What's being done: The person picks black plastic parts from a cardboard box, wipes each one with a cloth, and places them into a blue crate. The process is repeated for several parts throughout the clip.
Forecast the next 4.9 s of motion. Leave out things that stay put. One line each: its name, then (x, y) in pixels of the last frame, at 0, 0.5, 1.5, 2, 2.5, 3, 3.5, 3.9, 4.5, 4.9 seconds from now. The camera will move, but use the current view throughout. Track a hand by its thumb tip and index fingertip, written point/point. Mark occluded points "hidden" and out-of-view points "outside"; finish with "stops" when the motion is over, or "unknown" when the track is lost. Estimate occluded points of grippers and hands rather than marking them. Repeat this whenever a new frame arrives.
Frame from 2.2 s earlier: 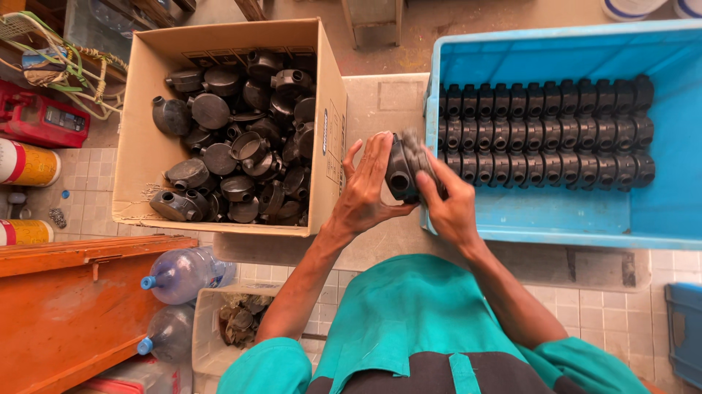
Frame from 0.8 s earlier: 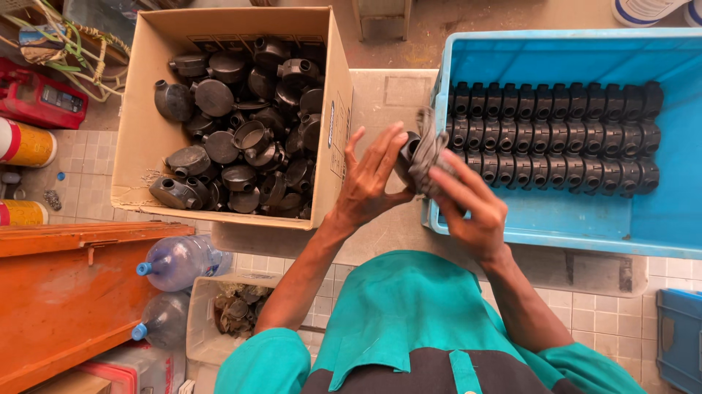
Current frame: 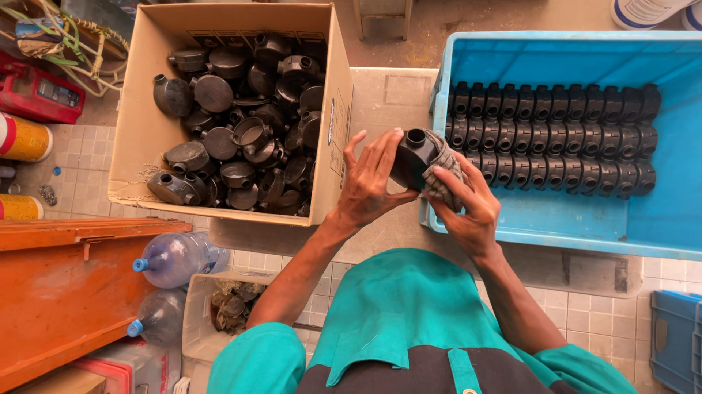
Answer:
round black plastic part: (412, 160) (414, 159) (412, 151) (424, 164) (417, 151) (410, 141) (416, 159) (417, 153) (424, 143) (412, 143)
grey checked cloth: (443, 175) (445, 161) (446, 182) (458, 171) (440, 164) (437, 160) (454, 171) (440, 156) (456, 161) (445, 161)
left hand: (422, 180)/(401, 133) (420, 185)/(412, 128) (434, 179)/(393, 126) (419, 180)/(432, 140) (426, 175)/(407, 122) (426, 168)/(390, 114) (409, 191)/(431, 133) (431, 183)/(422, 121) (437, 175)/(419, 112) (427, 173)/(412, 114)
right hand: (426, 187)/(436, 168) (439, 182)/(449, 158) (431, 186)/(453, 159) (438, 178)/(473, 134) (425, 187)/(439, 167) (415, 187)/(431, 163) (431, 171)/(447, 139) (425, 171)/(443, 141) (423, 166)/(456, 127) (430, 177)/(446, 128)

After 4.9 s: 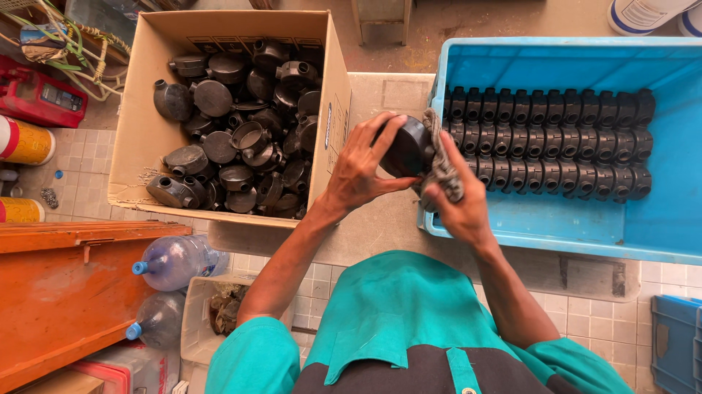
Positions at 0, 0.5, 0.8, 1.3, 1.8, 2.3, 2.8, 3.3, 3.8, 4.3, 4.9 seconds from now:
round black plastic part: (407, 147) (413, 165) (408, 163) (405, 156) (412, 157) (398, 152) (388, 146) (397, 147) (417, 174) (509, 173) (508, 195)
grey checked cloth: (440, 164) (442, 166) (437, 157) (434, 168) (439, 189) (463, 184) (424, 142) (440, 146) stops
left hand: (422, 176)/(406, 118) (411, 184)/(412, 137) (403, 171)/(410, 137) (396, 163)/(408, 138) (415, 175)/(398, 131) (410, 183)/(380, 121) (408, 179)/(361, 111) (410, 177)/(379, 126) (411, 204)/(410, 151) (516, 193)/(499, 164) (499, 220)/(513, 171)
right hand: (424, 181)/(440, 132) (433, 188)/(437, 149) (431, 194)/(421, 159) (421, 181)/(434, 149) (436, 176)/(438, 156) (450, 166)/(452, 152) (413, 153)/(414, 124) (391, 185)/(413, 139) (417, 193)/(444, 158) (527, 187)/(534, 168) (516, 195)/(511, 180)

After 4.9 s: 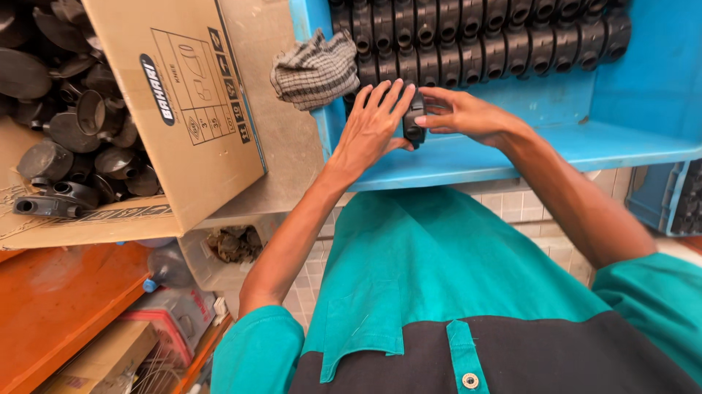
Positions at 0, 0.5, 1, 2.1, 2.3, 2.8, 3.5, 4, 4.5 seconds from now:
round black plastic part: (414, 118) (393, 124) (397, 123) hidden hidden hidden hidden hidden hidden
round black plastic part: (46, 207) (46, 207) (46, 207) (46, 207) (46, 207) (48, 196) (33, 168) (221, 147) (242, 142)
left hand: (411, 148)/(412, 86) (389, 153)/(385, 110) (394, 158)/(389, 120) (49, 204)/outside (23, 205)/outside (43, 209)/(11, 186) (64, 200)/outside (228, 194)/(153, 136) (267, 170)/(216, 121)
right hand: (416, 123)/(419, 91) (398, 134)/(407, 101) (400, 126)/(411, 106) (80, 201)/(65, 177) (31, 220)/outside (50, 212)/(33, 185) (41, 171)/(26, 122) (243, 134)/(234, 102) (304, 90)/(315, 78)

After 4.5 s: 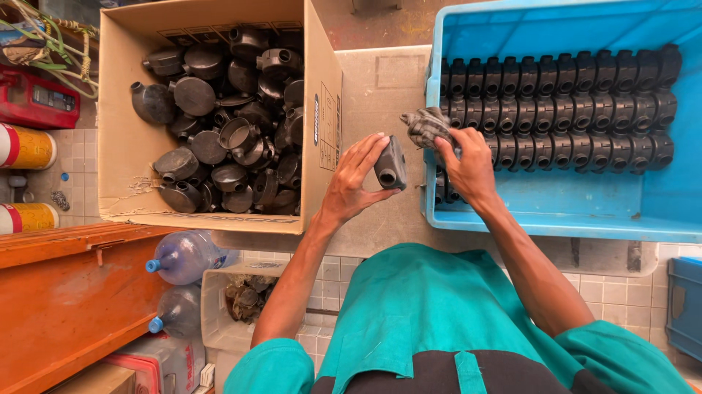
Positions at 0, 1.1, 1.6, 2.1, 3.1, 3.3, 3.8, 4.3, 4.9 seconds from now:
grey checked cloth: (429, 127) (420, 151) (414, 152) (426, 178) (425, 140) (396, 144) (420, 162) (411, 166) (427, 154)
round black plastic part: (389, 164) (401, 186) (402, 172) (403, 168) (392, 162) (387, 177) (392, 163) (387, 163) (400, 176)
left hand: (402, 190)/(388, 140) (413, 204)/(404, 163) (412, 194)/(403, 153) (410, 185)/(400, 141) (407, 195)/(390, 135) (410, 197)/(396, 156) (409, 189)/(390, 141) (401, 185)/(388, 142) (409, 198)/(395, 145)
right hand: (437, 140)/(445, 134) (427, 190)/(425, 173) (422, 163)/(419, 148) (396, 194)/(417, 152) (420, 177)/(426, 144) (405, 183)/(397, 166) (415, 172)/(422, 158) (413, 170)/(416, 156) (429, 175)/(428, 147)

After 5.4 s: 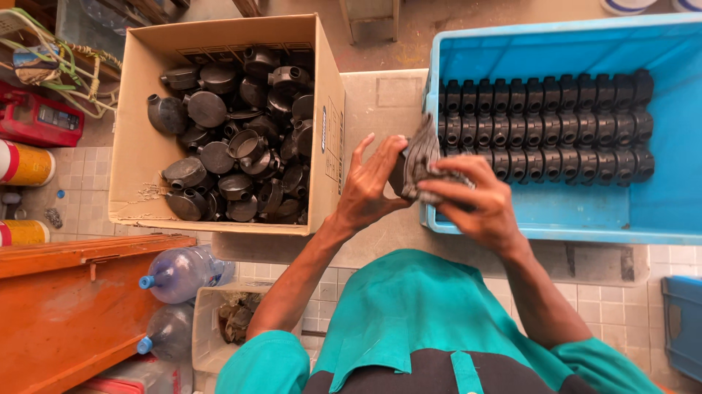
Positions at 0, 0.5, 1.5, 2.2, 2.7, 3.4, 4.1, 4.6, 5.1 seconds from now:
grey checked cloth: (426, 164) (433, 165) (443, 187) (441, 178) (437, 167) (455, 179) (441, 165) (440, 178) (455, 174)
round black plastic part: (401, 173) (405, 163) (405, 164) (406, 163) (407, 161) (421, 180) (409, 153) (412, 150) (417, 163)
left hand: (418, 192)/(406, 141) (419, 184)/(397, 138) (415, 201)/(398, 133) (422, 186)/(394, 138) (425, 179)/(395, 139) (408, 182)/(437, 149) (429, 169)/(392, 128) (432, 169)/(390, 126) (417, 185)/(438, 150)
right hand: (427, 199)/(423, 186) (420, 186)/(426, 172) (441, 171)/(444, 150) (435, 177)/(438, 160) (428, 185)/(432, 173) (428, 180)/(439, 147) (423, 181)/(432, 169) (422, 176)/(447, 155) (435, 170)/(444, 153)

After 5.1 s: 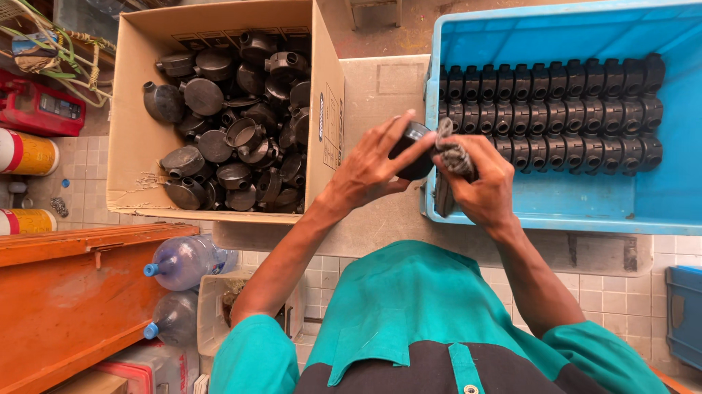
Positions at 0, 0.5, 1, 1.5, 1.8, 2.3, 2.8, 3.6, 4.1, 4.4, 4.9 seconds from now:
grey checked cloth: (452, 162) (439, 144) (447, 174) (451, 156) (434, 149) (434, 158) (444, 166) (445, 158) (440, 158) (447, 165) (421, 163)
round black plastic part: (414, 151) (406, 133) (402, 135) (413, 150) (407, 139) (405, 150) (416, 137) (410, 137) (411, 137) (409, 147) (386, 153)
left hand: (414, 174)/(434, 137) (429, 160)/(406, 106) (423, 161)/(393, 105) (416, 187)/(422, 124) (418, 180)/(411, 110) (412, 176)/(405, 113) (431, 165)/(397, 105) (416, 163)/(414, 112) (418, 154)/(429, 129) (415, 161)/(422, 134) (399, 171)/(389, 138)
right hand: (431, 159)/(440, 141) (424, 159)/(433, 130) (439, 160)/(443, 138) (434, 152)/(440, 122) (421, 169)/(430, 137) (419, 165)/(429, 134) (423, 165)/(448, 141) (436, 165)/(450, 124) (422, 164)/(436, 144) (444, 148)/(446, 144) (407, 178)/(405, 132)

